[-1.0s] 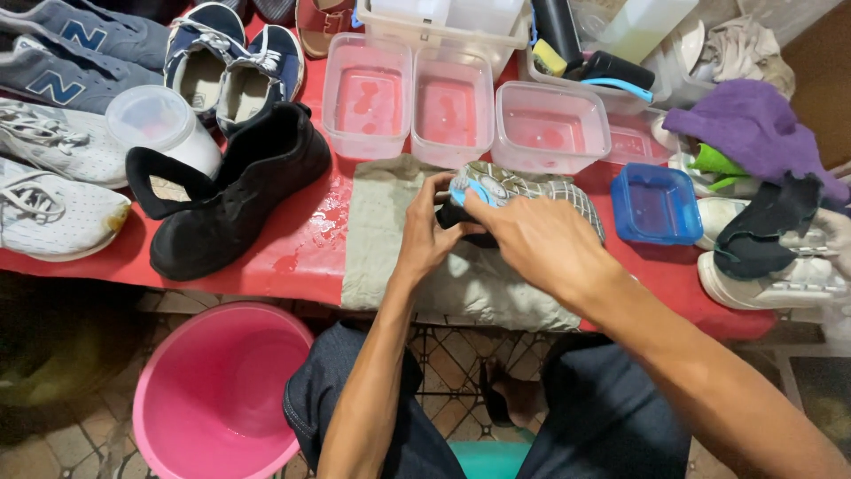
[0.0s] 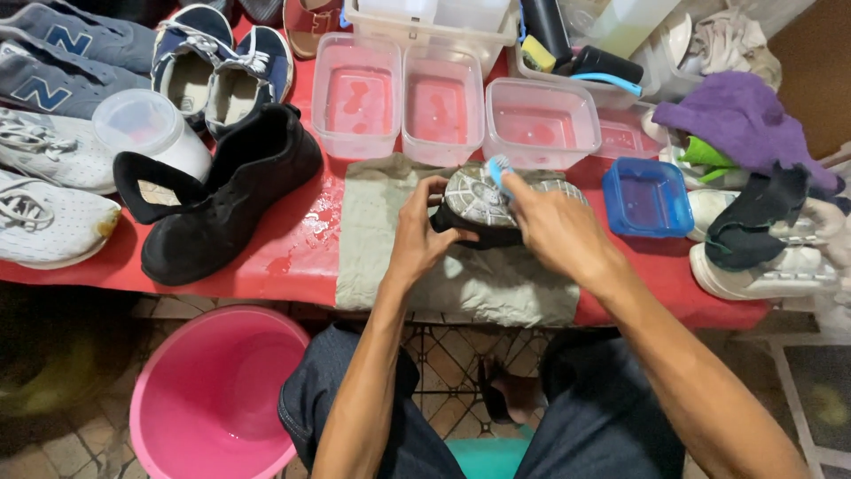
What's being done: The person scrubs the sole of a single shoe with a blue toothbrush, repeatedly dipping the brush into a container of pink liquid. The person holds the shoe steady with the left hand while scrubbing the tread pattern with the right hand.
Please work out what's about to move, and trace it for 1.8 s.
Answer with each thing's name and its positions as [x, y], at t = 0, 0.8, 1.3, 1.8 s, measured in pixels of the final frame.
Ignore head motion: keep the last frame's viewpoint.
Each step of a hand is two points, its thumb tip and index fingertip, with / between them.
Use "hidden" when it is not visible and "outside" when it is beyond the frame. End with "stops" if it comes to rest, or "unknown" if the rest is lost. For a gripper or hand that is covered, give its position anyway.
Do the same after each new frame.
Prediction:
blue toothbrush: [503, 178] [474, 179] [485, 203] [496, 207]
right hand: [518, 211]/[499, 180] [495, 214]/[469, 185] [511, 239]/[484, 209] [539, 234]/[501, 213]

